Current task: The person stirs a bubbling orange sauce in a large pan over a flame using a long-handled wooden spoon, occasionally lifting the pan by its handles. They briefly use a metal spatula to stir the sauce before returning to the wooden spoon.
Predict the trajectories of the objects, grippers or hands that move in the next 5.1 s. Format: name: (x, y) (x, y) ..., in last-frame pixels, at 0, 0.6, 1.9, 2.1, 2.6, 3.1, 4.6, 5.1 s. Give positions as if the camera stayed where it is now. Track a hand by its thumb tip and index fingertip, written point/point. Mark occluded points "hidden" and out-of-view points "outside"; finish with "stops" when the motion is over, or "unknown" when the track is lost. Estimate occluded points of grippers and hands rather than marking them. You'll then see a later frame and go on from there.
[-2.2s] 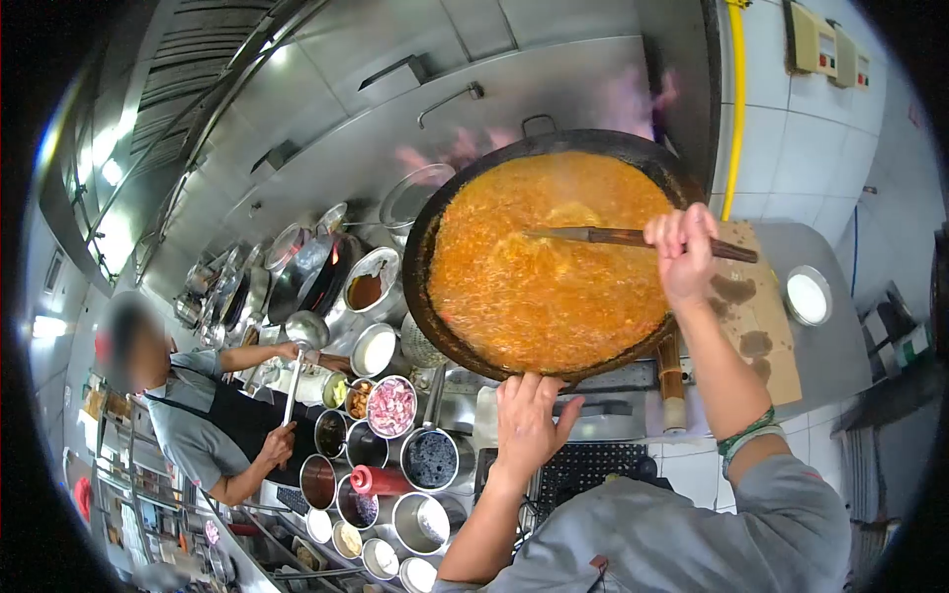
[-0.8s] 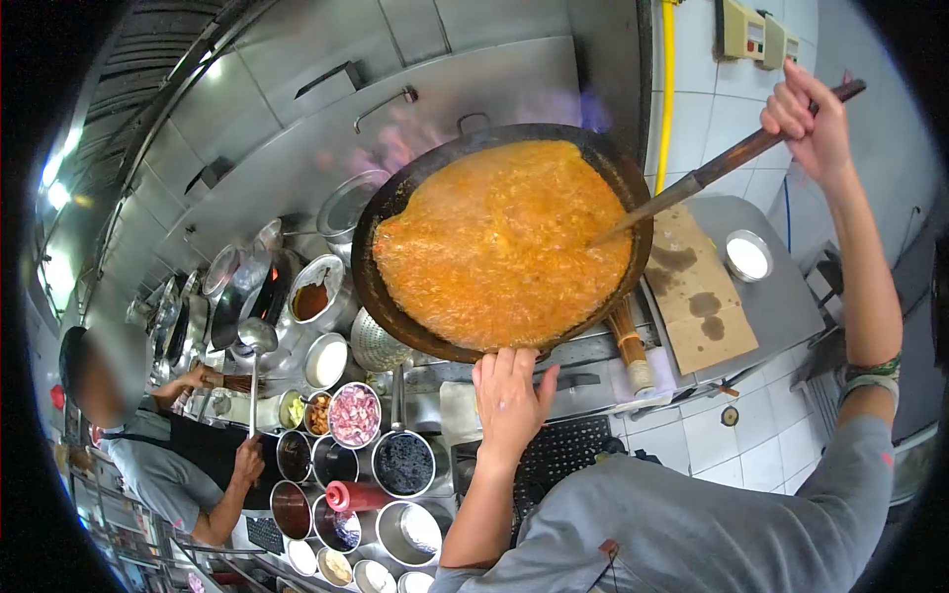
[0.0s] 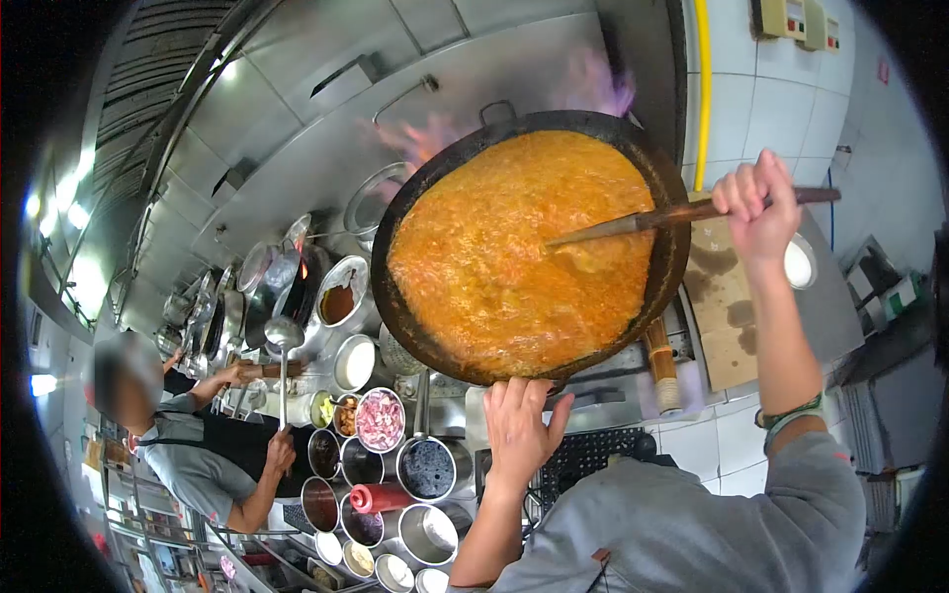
long wooden-handled metal spatula: (688, 212) (575, 244) (742, 172) (733, 174) (688, 220) (573, 261) (752, 165) (684, 212)
large black wok of orange sauce: (529, 248) (526, 256) (526, 262) (531, 257) (543, 249) (533, 257) (524, 254) (549, 231)
right hand: (769, 153)/(766, 190) (596, 246)/(596, 269) unknown

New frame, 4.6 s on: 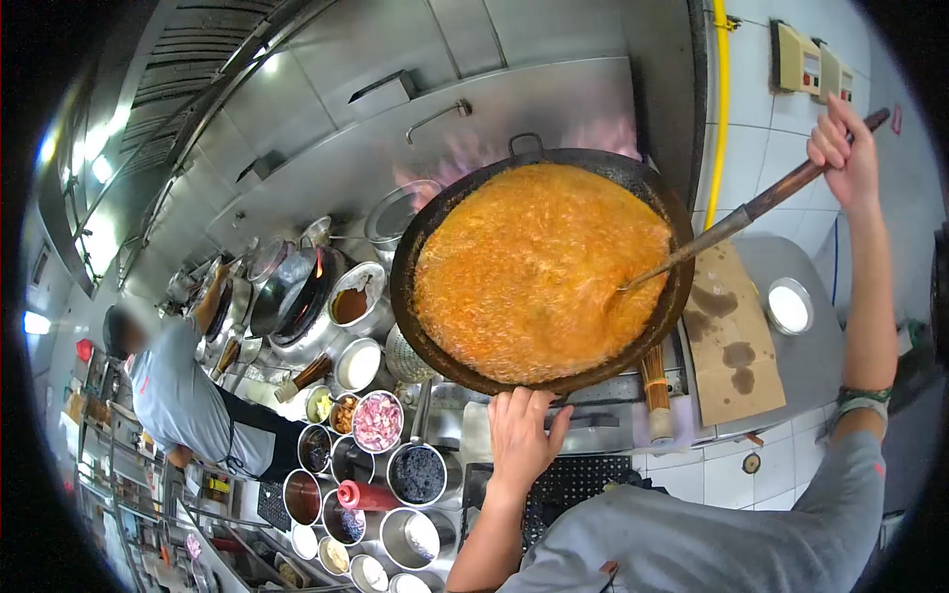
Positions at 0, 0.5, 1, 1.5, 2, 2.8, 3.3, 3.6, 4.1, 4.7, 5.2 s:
long wooden-handled metal spatula: (752, 209) (689, 249) (618, 271) (671, 262) (732, 255) (673, 274) (593, 266) (598, 260) (698, 268) (743, 231) (676, 239)
large black wok of orange sauce: (543, 273) (566, 256) (572, 257) (539, 299) (497, 333) (525, 291) (548, 275) (543, 288) (507, 323) (505, 316) (537, 289)
right hand: (830, 93)/(844, 129) (763, 213)/(757, 239) (632, 279)/(633, 299) (705, 230)/(707, 265) (797, 124)/(818, 180) (759, 220)/(751, 252) (605, 260)/(605, 280) (602, 257)/(610, 275) (741, 200)/(750, 248) (826, 59)/(852, 112) (747, 170)/(746, 206)

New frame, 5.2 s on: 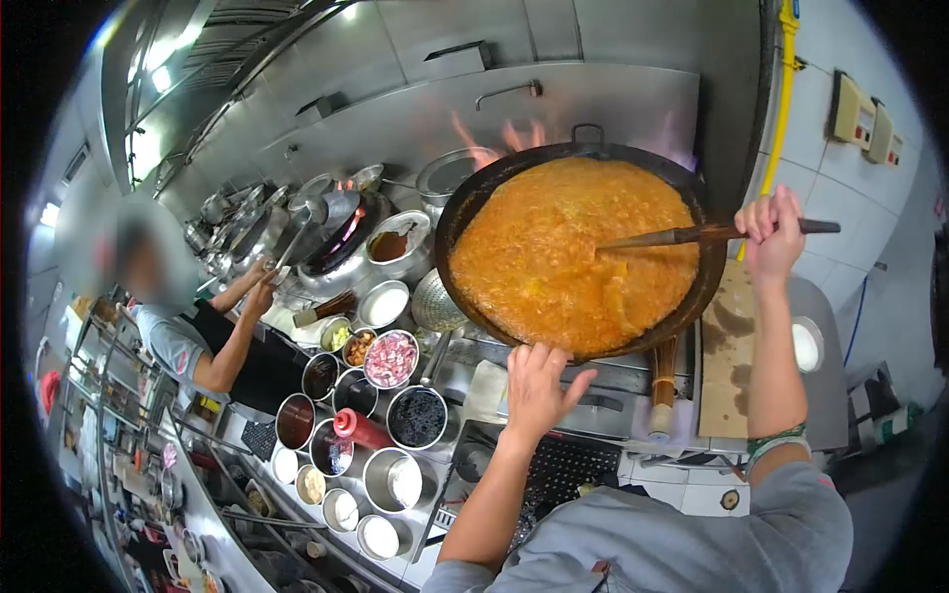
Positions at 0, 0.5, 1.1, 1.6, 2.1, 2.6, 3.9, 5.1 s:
long wooden-handled metal spatula: (712, 233) (651, 247) (690, 242) (774, 227) (719, 246) (627, 242) (764, 246) (644, 259)
large black wok of orange sauce: (580, 252) (604, 243) (571, 262) (545, 272) (531, 267) (542, 282) (515, 272) (584, 246)
left hand: (589, 373)/(568, 360) (594, 367)/(570, 357) (581, 376)/(567, 359) (575, 380)/(562, 362) (579, 376)/(561, 361) (588, 369)/(561, 359) (571, 379)/(558, 362) (582, 365)/(568, 354)
right hand: (783, 185)/(778, 217) (657, 246)/(652, 261) (717, 203)/(720, 241) (838, 120)/(852, 167) (855, 147)/(853, 162) (721, 228)/(713, 236) (858, 180)/(861, 222) (684, 256)/(679, 282)

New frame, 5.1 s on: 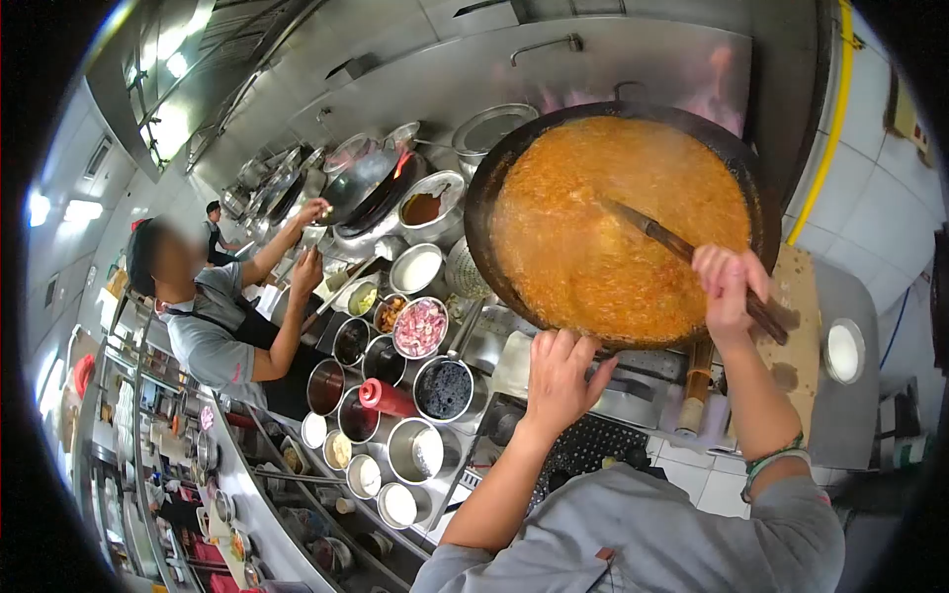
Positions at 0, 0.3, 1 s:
long wooden-handled metal spatula: (688, 254) (692, 242) (814, 312)
large black wok of orange sauce: (621, 227) (611, 234) (587, 242)
right hand: (735, 256)/(726, 284) (725, 243)/(721, 271) (915, 300)/(899, 347)

